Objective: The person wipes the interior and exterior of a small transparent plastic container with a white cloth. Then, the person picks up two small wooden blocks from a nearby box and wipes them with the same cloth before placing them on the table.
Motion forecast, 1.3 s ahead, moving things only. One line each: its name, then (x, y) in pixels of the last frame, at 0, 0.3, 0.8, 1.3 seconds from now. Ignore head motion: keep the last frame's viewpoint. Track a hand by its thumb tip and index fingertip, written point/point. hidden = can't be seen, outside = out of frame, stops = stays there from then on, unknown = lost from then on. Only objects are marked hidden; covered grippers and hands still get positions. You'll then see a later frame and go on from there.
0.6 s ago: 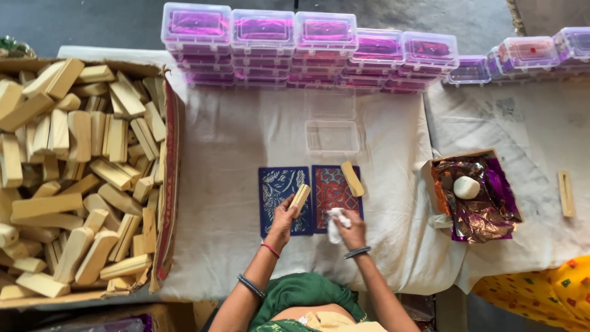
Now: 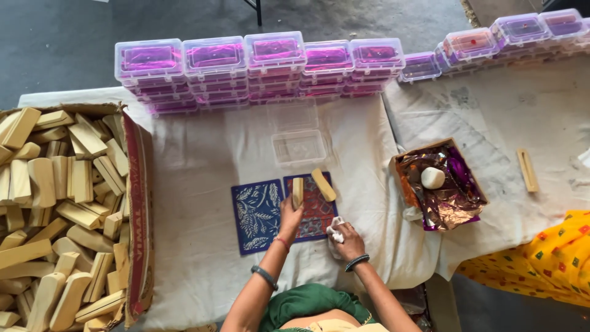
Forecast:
white wiping cloth: (336, 231) (343, 222) (354, 193) (362, 198)
left hand: (302, 205)/(293, 192) (278, 243)/(268, 229) (284, 254)/(275, 235) (285, 255)/(278, 236)
right hand: (330, 235)/(334, 228) (336, 227)/(340, 220) (344, 213)/(343, 195) (327, 203)/(332, 185)

